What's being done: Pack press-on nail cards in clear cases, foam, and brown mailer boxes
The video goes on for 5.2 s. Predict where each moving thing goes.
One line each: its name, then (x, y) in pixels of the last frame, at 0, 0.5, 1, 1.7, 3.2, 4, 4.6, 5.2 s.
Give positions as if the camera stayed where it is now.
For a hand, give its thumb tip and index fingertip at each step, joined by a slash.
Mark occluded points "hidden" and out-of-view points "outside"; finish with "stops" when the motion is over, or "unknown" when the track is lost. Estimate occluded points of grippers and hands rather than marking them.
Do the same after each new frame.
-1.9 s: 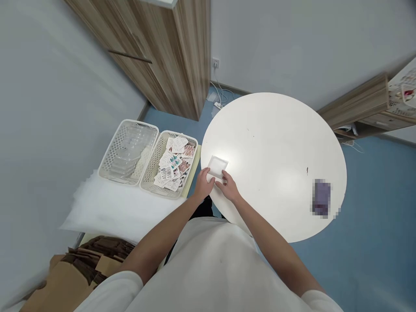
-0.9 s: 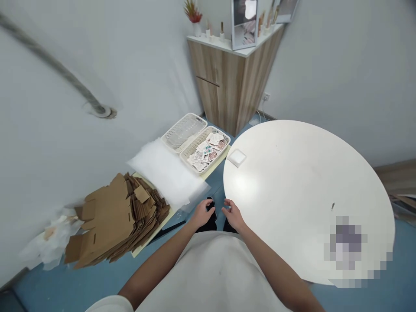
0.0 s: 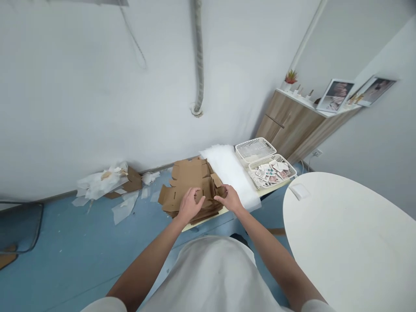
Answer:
brown cardboard mailer box: (192, 182) (190, 183) (190, 177) (207, 187) (347, 266) (346, 259) (339, 254) (342, 254)
left hand: (204, 196)/(202, 188) (194, 208)/(192, 200) (191, 194)/(193, 197) (208, 213)/(208, 202) (320, 239)/(311, 233) (310, 259)/(320, 254) (310, 253)/(324, 252) (317, 253)/(336, 247)
right hand: (216, 196)/(221, 185) (214, 188)/(214, 178) (200, 209)/(200, 204) (235, 195)/(234, 188) outside outside (377, 281)/(369, 276) (366, 282)/(374, 281)

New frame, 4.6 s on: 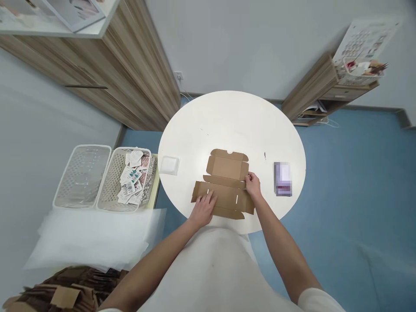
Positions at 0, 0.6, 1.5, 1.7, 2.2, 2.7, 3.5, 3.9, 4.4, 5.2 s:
brown cardboard mailer box: (225, 185) (224, 187) (215, 203) (216, 204) (214, 205) (213, 205) (217, 205) (216, 206) (222, 207) (232, 183)
left hand: (211, 214)/(218, 198) (213, 208)/(218, 187) (191, 211)/(192, 206) (194, 216)/(195, 211) (198, 215)/(196, 212) (194, 215)/(194, 209) (203, 233)/(203, 199) (206, 234)/(205, 200) (211, 237)/(210, 204) (221, 207)/(216, 192)
right hand: (247, 176)/(245, 173) (241, 191)/(245, 180) (220, 224)/(225, 200) (218, 225)/(225, 199) (217, 234)/(222, 202) unknown

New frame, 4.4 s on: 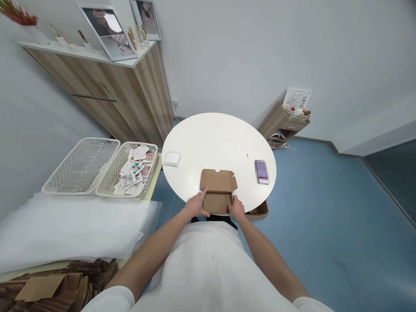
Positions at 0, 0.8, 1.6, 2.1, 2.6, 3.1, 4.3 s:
foam-wrapped nail case: (172, 159) (172, 159) (172, 159) (172, 159) (173, 160) (180, 176) (227, 176)
brown cardboard mailer box: (217, 192) (225, 171) (228, 166) stops
left hand: (208, 217)/(207, 189) (217, 191)/(212, 181) (217, 191)/(209, 177) (178, 179)/(176, 173) (170, 167)/(168, 160) (174, 177)/(174, 175) (222, 180)/(222, 174)
right hand: (231, 205)/(231, 201) (236, 191)/(236, 185) (237, 192)/(239, 184) (207, 194)/(207, 190) (177, 164)/(179, 161) (185, 177)/(188, 174) (234, 179)/(233, 174)

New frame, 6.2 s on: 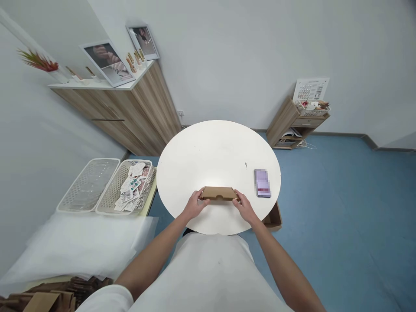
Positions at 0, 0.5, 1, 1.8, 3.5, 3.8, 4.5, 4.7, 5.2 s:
brown cardboard mailer box: (218, 193) (217, 193) (217, 194) (217, 200) (272, 225) (278, 217) (264, 218) (264, 218) hidden
left hand: (208, 200)/(205, 189) (205, 193)/(204, 185) (201, 186)/(202, 185) (200, 204)/(202, 196) unknown
right hand: (234, 200)/(234, 191) (234, 189)/(230, 190) (233, 191)/(231, 189) (229, 210)/(229, 201) (303, 239)/(309, 232) unknown

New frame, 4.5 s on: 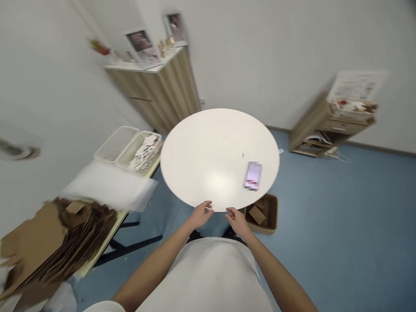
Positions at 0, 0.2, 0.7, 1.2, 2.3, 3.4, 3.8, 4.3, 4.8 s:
press-on nail card: hidden hidden hidden hidden (136, 160) (121, 160) (112, 174) (135, 179) (181, 177)
left hand: (214, 211)/(213, 204) (183, 216)/(184, 208) (131, 221)/(134, 213) (116, 189)/(120, 185) (130, 158)/(137, 160) (101, 158)/(118, 158) (95, 173)/(108, 171) (133, 170)/(139, 170) (174, 174)/(176, 175)
right hand: (228, 216)/(225, 211) (201, 212)/(200, 207) (146, 210)/(148, 205) (128, 171)/(132, 170) (139, 162)/(137, 159) (125, 160)/(130, 157) (110, 176)/(121, 176) (132, 181)/(141, 181) (183, 175)/(188, 174)

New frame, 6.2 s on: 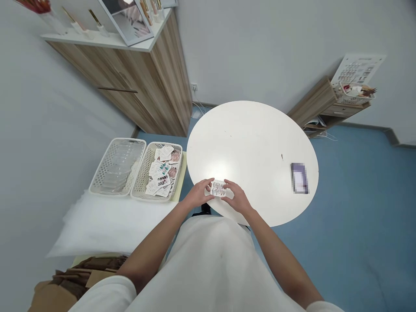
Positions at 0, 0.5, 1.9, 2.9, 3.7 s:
press-on nail card: (218, 188) (208, 184) (201, 172) stops
left hand: (214, 197)/(216, 180) (203, 190)/(205, 178) (198, 186)/(197, 175) (203, 215)/(200, 204) (177, 267)/(170, 251)
right hand: (223, 198)/(223, 188) (212, 192)/(210, 183) (201, 189)/(201, 178) (222, 208)/(218, 195) (196, 241)/(189, 233)

